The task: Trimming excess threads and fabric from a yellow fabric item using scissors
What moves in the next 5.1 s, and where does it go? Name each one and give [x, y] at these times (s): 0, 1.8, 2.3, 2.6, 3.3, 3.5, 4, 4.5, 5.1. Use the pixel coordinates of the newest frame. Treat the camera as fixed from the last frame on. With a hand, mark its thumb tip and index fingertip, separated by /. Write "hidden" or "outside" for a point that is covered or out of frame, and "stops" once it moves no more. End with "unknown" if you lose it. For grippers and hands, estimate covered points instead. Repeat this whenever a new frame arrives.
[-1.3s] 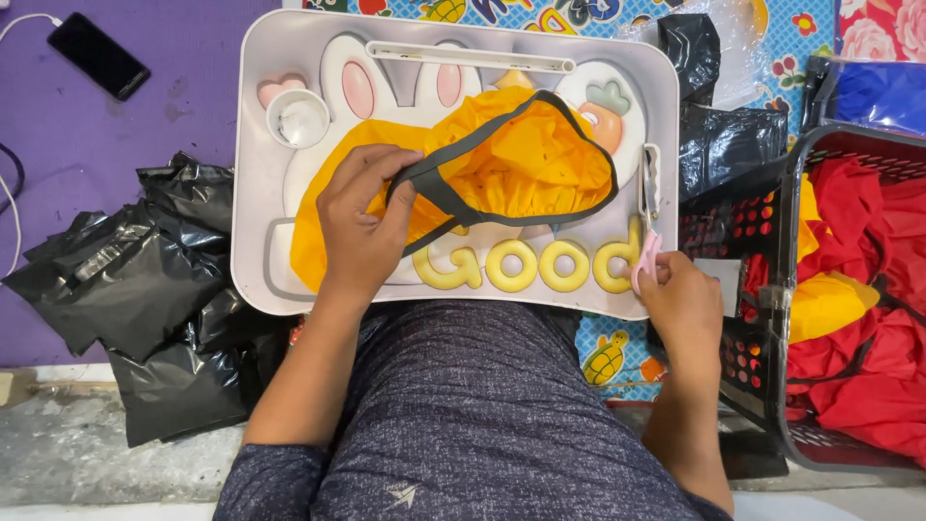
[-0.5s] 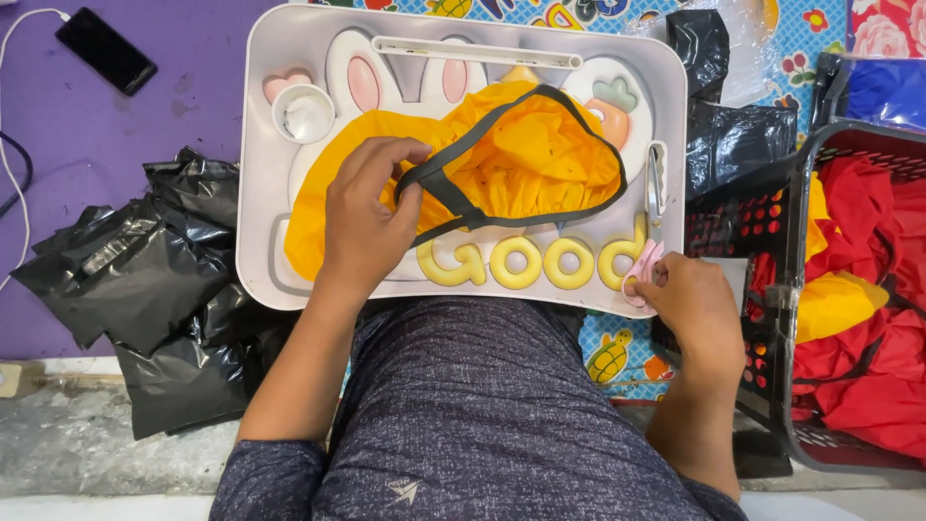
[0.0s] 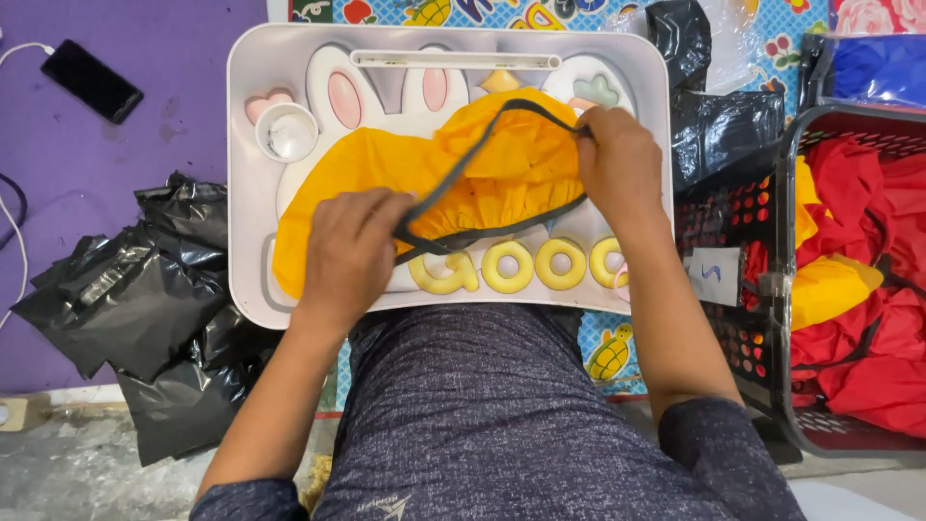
yellow fabric cover with dark gray trim: [434, 181] [440, 69] [528, 71] [454, 158] [483, 158] [479, 151] [470, 155] [469, 153] [406, 142]
left hand: [384, 220]/[407, 198] [227, 113]/[239, 51] [262, 145]/[277, 99] [235, 135]/[243, 112] [381, 198]/[375, 180] [375, 249]/[323, 224] [383, 210]/[406, 212] [409, 217]/[420, 210] [318, 207]/[321, 194]
right hand: [586, 140]/[588, 126] [666, 141]/[650, 108] [705, 149]/[721, 129] [667, 193]/[647, 178] [456, 210]/[451, 201] [501, 192]/[498, 184] [507, 202]/[505, 200] [497, 212]/[461, 238] [560, 167]/[525, 165]

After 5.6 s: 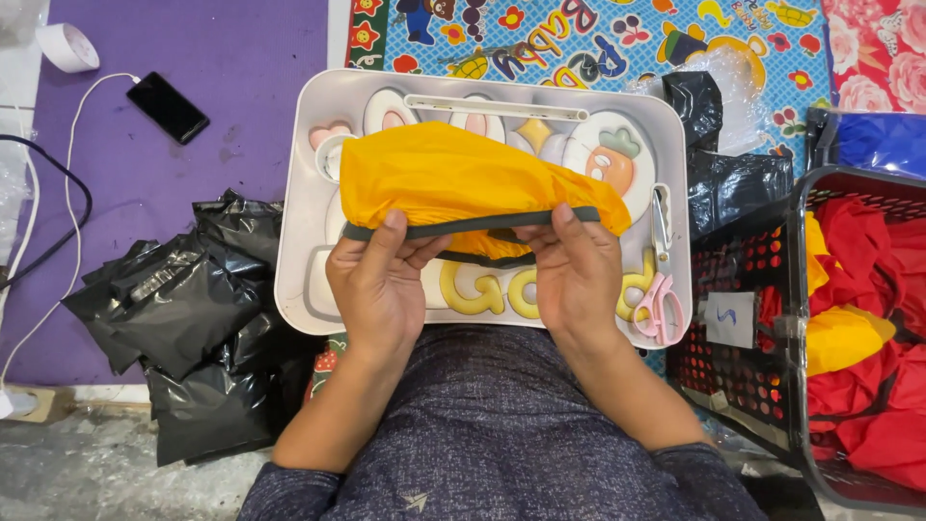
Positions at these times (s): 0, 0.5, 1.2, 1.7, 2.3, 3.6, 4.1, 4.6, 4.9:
yellow fabric cover with dark gray trim: [470, 185] [458, 185] [501, 182] [498, 191] [494, 194] [498, 186] [454, 199] stops
left hand: [391, 214]/[398, 212] [427, 239]/[416, 230] [433, 201]/[450, 226] [402, 196]/[416, 238] [488, 217]/[475, 275] [452, 202]/[459, 230] [509, 229]/[493, 211] [453, 223]/[491, 223] [460, 225]/[490, 234]
right hand: [569, 210]/[550, 227] [585, 224]/[558, 225] [588, 210]/[570, 213] [596, 215]/[581, 228] [563, 225]/[555, 222] [604, 214]/[596, 229] [557, 227]/[545, 212] [581, 217]/[582, 201] [589, 218]/[572, 226]

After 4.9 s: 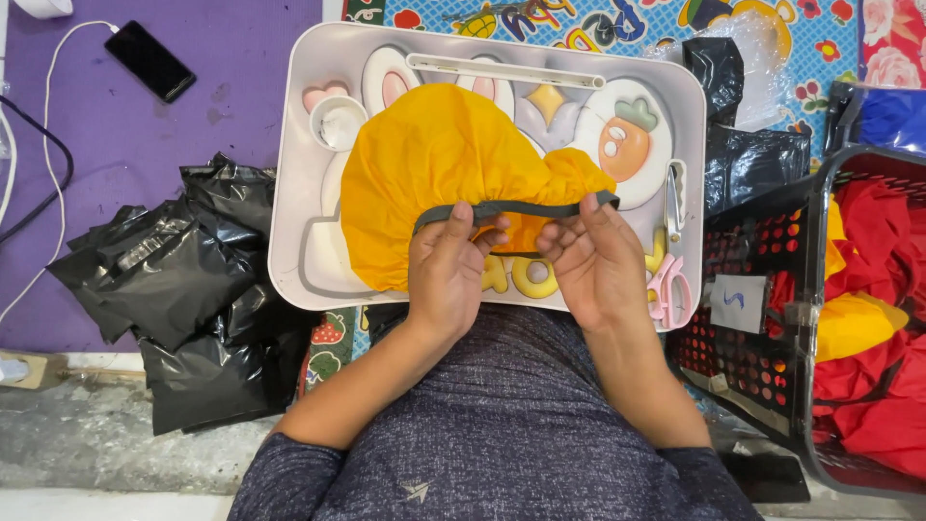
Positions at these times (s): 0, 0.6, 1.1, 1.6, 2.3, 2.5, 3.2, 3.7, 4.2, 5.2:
yellow fabric cover with dark gray trim: [460, 174] [460, 175] [460, 178] [462, 181] [448, 179] [445, 179] [433, 180] [421, 183] stops
pink-handled scissors: [673, 246] [673, 246] [673, 246] [673, 246] [673, 242] [670, 247] [671, 253] [577, 270] [567, 256] [563, 254]
left hand: [459, 205]/[490, 215] [479, 222]/[512, 225] [488, 233]/[513, 232] [491, 235]/[514, 237] [474, 205]/[489, 199] [471, 205]/[485, 203] [470, 202]/[485, 194] [464, 203]/[477, 201] [470, 204]/[481, 201] [459, 196]/[478, 193]
right hand: [596, 199]/[578, 207] [519, 221]/[518, 222] [519, 222]/[523, 221] [526, 216]/[528, 221] [659, 273]/[690, 274] [660, 279]/[689, 280] [668, 323]/[671, 297] [562, 334]/[598, 291] [576, 306]/[592, 276] [577, 301]/[581, 279]

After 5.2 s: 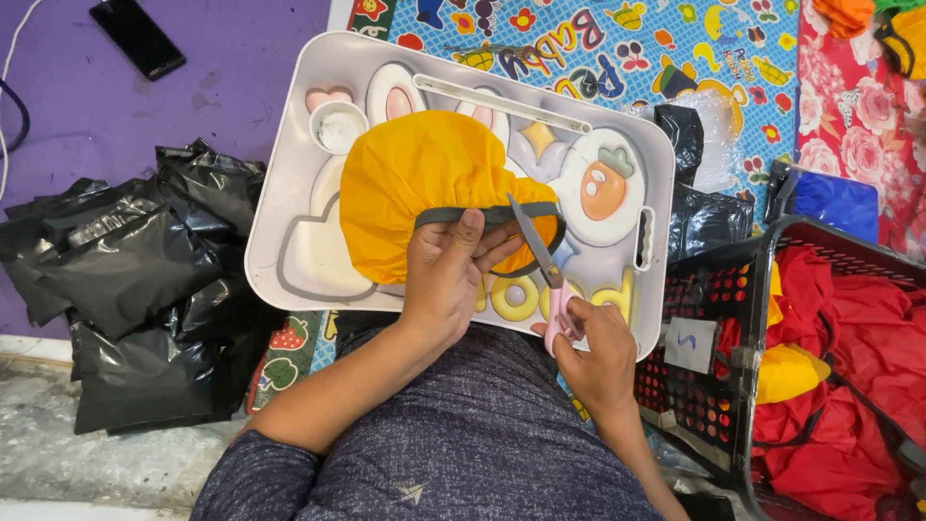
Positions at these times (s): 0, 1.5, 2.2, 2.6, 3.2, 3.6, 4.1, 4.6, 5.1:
pink-handled scissors: [553, 276] [579, 286] [571, 283] [565, 282] [560, 284] [556, 279] [558, 275] [566, 282] [566, 279]
right hand: [558, 323]/[566, 301] [593, 331]/[596, 309] [587, 328]/[592, 309] [581, 327]/[586, 311] [553, 338]/[577, 315] [552, 329]/[577, 308] [562, 331]/[576, 311] [558, 332]/[584, 314] [565, 329]/[585, 314]

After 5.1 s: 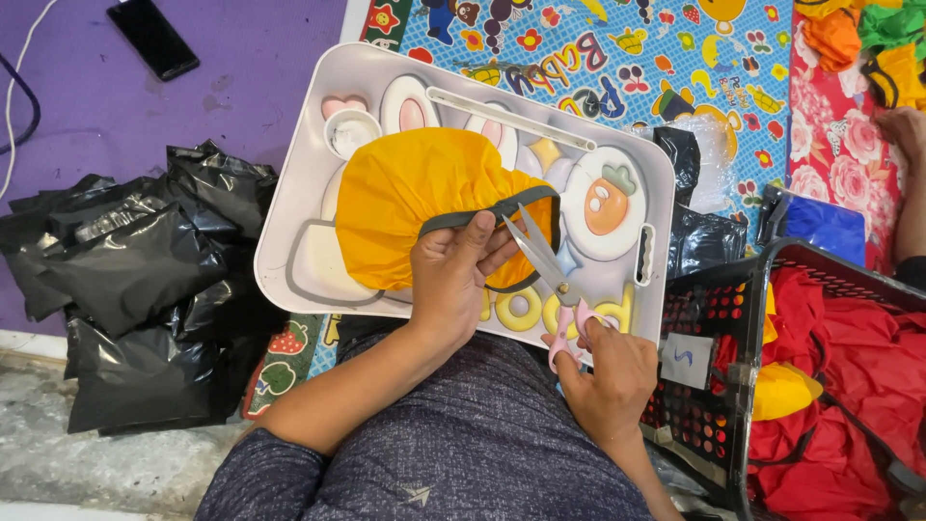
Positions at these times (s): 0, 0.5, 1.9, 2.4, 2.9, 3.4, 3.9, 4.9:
pink-handled scissors: [564, 289] [561, 289] [549, 288] [551, 284] [555, 288] [580, 289] [573, 289] [590, 280]
left hand: [483, 221]/[489, 224] [488, 227]/[495, 225] [488, 231]/[500, 227] [488, 221]/[501, 209] [489, 227]/[499, 222] [494, 226]/[504, 214] [496, 233]/[502, 225] [493, 221]/[500, 214]
right hand: [562, 339]/[583, 325] [559, 339]/[578, 327] [542, 344]/[566, 319] [554, 341]/[564, 319] [556, 342]/[570, 320] [569, 345]/[591, 320] [575, 349]/[590, 326] [607, 329]/[613, 313]

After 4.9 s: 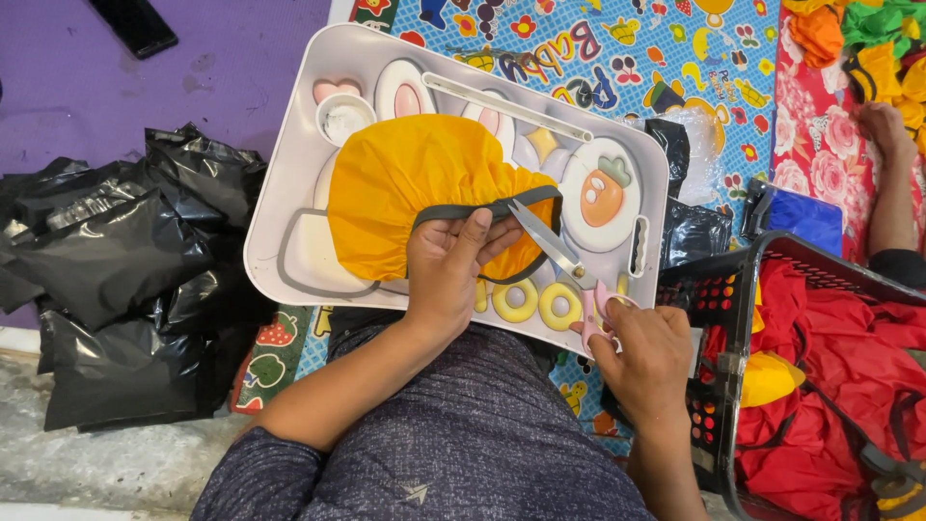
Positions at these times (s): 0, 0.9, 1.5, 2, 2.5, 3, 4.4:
yellow fabric cover with dark gray trim: [431, 190] [433, 189] [432, 189] [430, 188] [439, 192] [455, 215] [452, 218]
pink-handled scissors: [580, 272] [571, 278] [568, 272] [614, 247] [579, 161] [600, 141] [570, 286]
left hand: [485, 211]/[492, 205] [485, 212]/[492, 205] [491, 216]/[493, 206] [483, 214]/[500, 213] [500, 263]/[499, 296] [519, 224]/[526, 208] [501, 227]/[496, 222]
right hand: [596, 320]/[603, 304] [583, 330]/[597, 306] [582, 323]/[590, 302] [566, 296]/[596, 277] [538, 214]/[563, 210] [544, 221]/[571, 201] [577, 339]/[588, 317]

